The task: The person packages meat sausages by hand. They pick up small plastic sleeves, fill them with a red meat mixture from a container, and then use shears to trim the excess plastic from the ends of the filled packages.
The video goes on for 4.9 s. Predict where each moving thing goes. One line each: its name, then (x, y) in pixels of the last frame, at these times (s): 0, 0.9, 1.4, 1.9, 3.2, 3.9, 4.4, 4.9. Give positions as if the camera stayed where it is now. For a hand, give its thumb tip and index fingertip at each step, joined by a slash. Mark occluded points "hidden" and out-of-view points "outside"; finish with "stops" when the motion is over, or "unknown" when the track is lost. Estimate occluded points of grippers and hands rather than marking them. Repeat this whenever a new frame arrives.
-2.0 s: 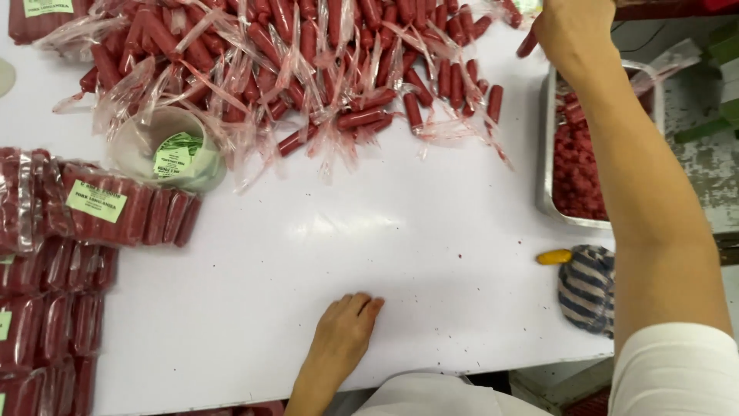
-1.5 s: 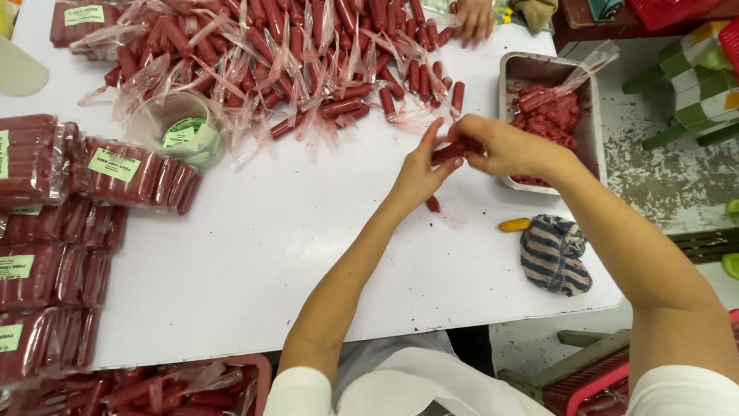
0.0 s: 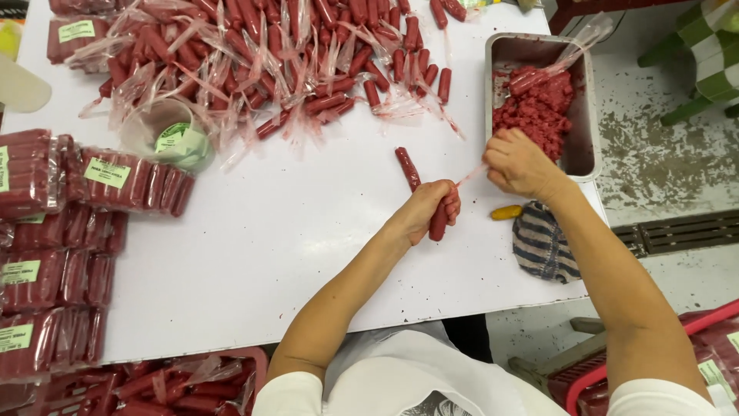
red sausage in plastic sleeve: (439, 220) (362, 258) (376, 254) (383, 266) hidden hidden hidden hidden
red sausage in plastic sleeve: (408, 169) (408, 169) (408, 169) (408, 169) (408, 179) (417, 282) (412, 220) (469, 207)
left hand: (454, 192)/(449, 202) (364, 271)/(363, 266) (376, 237)/(373, 229) (382, 245)/(377, 243) (255, 355)/(245, 370) (436, 256)/(440, 275) (406, 220)/(410, 222) (487, 180)/(487, 192)
right hand: (485, 167)/(496, 166) (378, 238)/(371, 236) (388, 241)/(376, 243) (389, 250)/(381, 238) (447, 209)/(438, 210) (455, 204)/(463, 215) (416, 222)/(421, 214) (511, 156)/(521, 155)

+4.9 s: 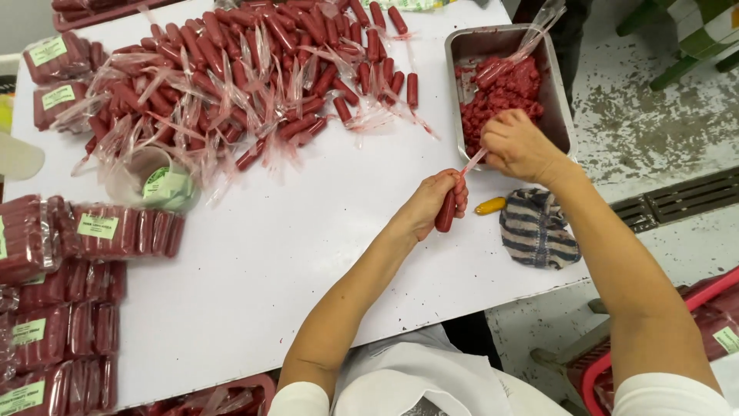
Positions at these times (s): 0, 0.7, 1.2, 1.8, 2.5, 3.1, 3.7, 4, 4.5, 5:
red sausage in plastic sleeve: (446, 209) (376, 218) (369, 270) (402, 278) (374, 259) (331, 324) hidden hidden hidden hidden
clear plastic sleeve with some meat: (514, 58) (514, 58) (514, 58) (514, 58) (514, 58) (514, 58) (514, 58) (514, 58) (494, 56) (496, 71)
left hand: (459, 179)/(461, 192) (373, 221)/(375, 219) (365, 254)/(365, 248) (403, 256)/(397, 255) (376, 267)/(372, 274) (339, 323)/(347, 314) (242, 409)/(229, 391) (288, 381)/(290, 367) (396, 204)/(404, 194) (503, 89)/(495, 61)
right hand: (482, 152)/(492, 149) (406, 215)/(405, 215) (373, 257)/(375, 263) (408, 262)/(402, 251) (380, 259)/(373, 257) (431, 212)/(422, 217) (585, 118)/(591, 98) (580, 126)/(590, 115) (512, 67)/(498, 51) (532, 87)/(514, 85)

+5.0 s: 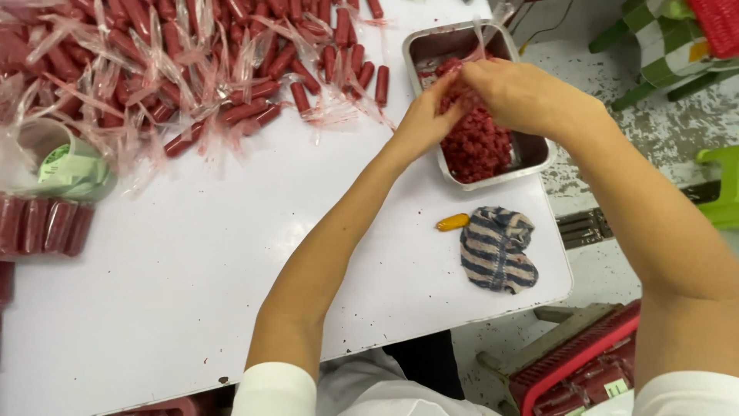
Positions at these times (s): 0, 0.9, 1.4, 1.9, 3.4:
clear plastic sleeve with some meat: (468, 79) (521, 120) (519, 124) (517, 124) (479, 100)
left hand: (473, 99)/(468, 66) (516, 125)/(507, 97) (510, 122)/(519, 140) (505, 138)/(512, 146) (489, 123)/(487, 127)
right hand: (503, 100)/(485, 96) (530, 106)/(525, 102) (523, 96)/(525, 96) (536, 68)/(535, 74) (505, 127)/(495, 117)

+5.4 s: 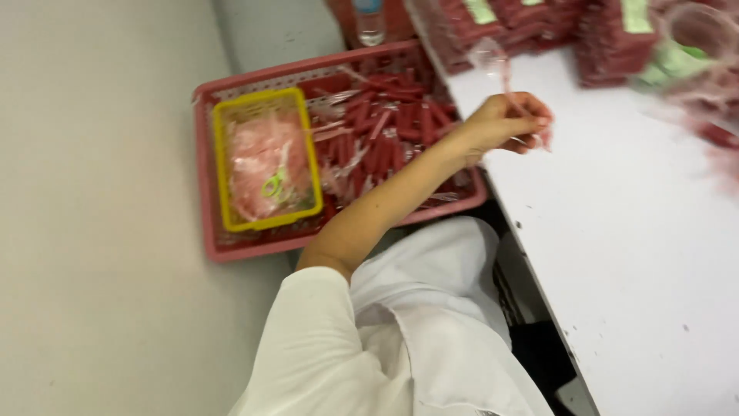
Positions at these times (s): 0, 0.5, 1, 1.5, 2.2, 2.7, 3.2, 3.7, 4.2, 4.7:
clear plastic sleeve with some meat: (509, 90) (219, 135) hidden hidden hidden hidden hidden hidden hidden hidden
yellow basket of plastic scraps: (267, 159) (267, 159) (266, 152) (257, 145) (521, 211) (486, 381) (494, 365) (502, 328) (509, 328) (509, 328)
left hand: (545, 123)/(545, 117) (229, 164)/(231, 142) (276, 218)/(282, 214) (284, 218)/(295, 207) (525, 348)/(563, 310) (472, 276)/(492, 250) (463, 284)/(478, 267) (472, 262)/(484, 243) (494, 286)/(506, 276) (481, 297)/(490, 300)

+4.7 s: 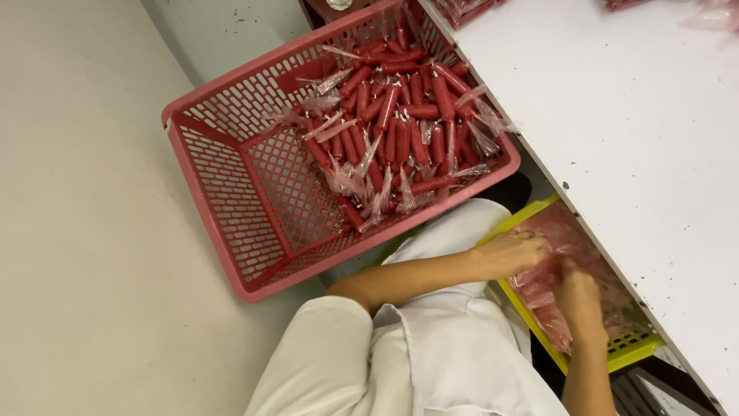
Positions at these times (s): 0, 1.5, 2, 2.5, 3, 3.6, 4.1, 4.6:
green-handled scissors: hidden (537, 264) (560, 285) (580, 285) (559, 261) (567, 283) (559, 251) (558, 252)
left hand: (530, 256)/(540, 257) (551, 277)/(566, 262) (553, 274)/(554, 259) (587, 276)/(569, 277) (573, 251)/(564, 254) (569, 256)/(598, 246) (425, 93)/(446, 91) (419, 119)/(423, 102)
right hand: (555, 275)/(552, 276) (558, 290)/(564, 281) (567, 312)/(577, 310) (571, 302)/(583, 295) (585, 299)/(594, 289) (548, 291)/(566, 269) (546, 275)/(555, 252) (546, 275)/(558, 255)

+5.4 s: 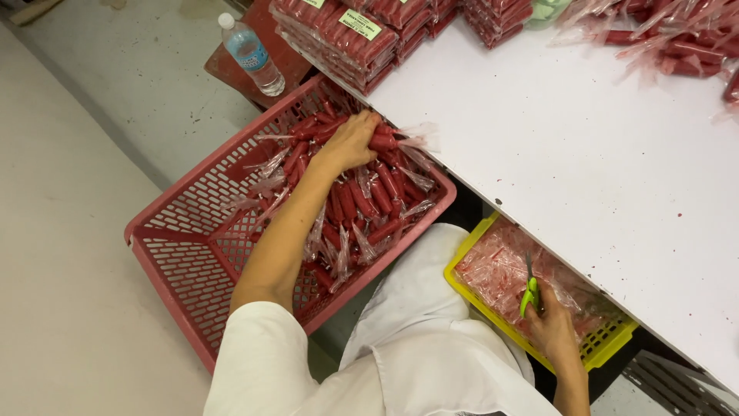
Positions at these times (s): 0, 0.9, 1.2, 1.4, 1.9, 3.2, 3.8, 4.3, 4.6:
green-handled scissors: (530, 287) (524, 291) (528, 289) (528, 310) (526, 332) (530, 331) (531, 332) (532, 331) (526, 336)
bunch of wrapped red sausages: (381, 139) (384, 144) (453, 212) (497, 253) (510, 279) (512, 283) (513, 288) stops
left hand: (370, 158)/(381, 133) (381, 164)/(375, 132) (475, 236)/(464, 202) (508, 281)/(506, 248) (509, 305)/(511, 275) (510, 303)/(520, 280) (510, 311)/(525, 290) (506, 310)/(521, 294) (509, 312)/(520, 296)
right hand: (527, 307)/(532, 288) (524, 314)/(530, 287) (520, 314)/(536, 284) (523, 330)/(538, 299) (519, 354)/(527, 326) (527, 350)/(530, 319) (523, 346)/(530, 318) (524, 343)/(531, 313) (523, 356)/(530, 324)

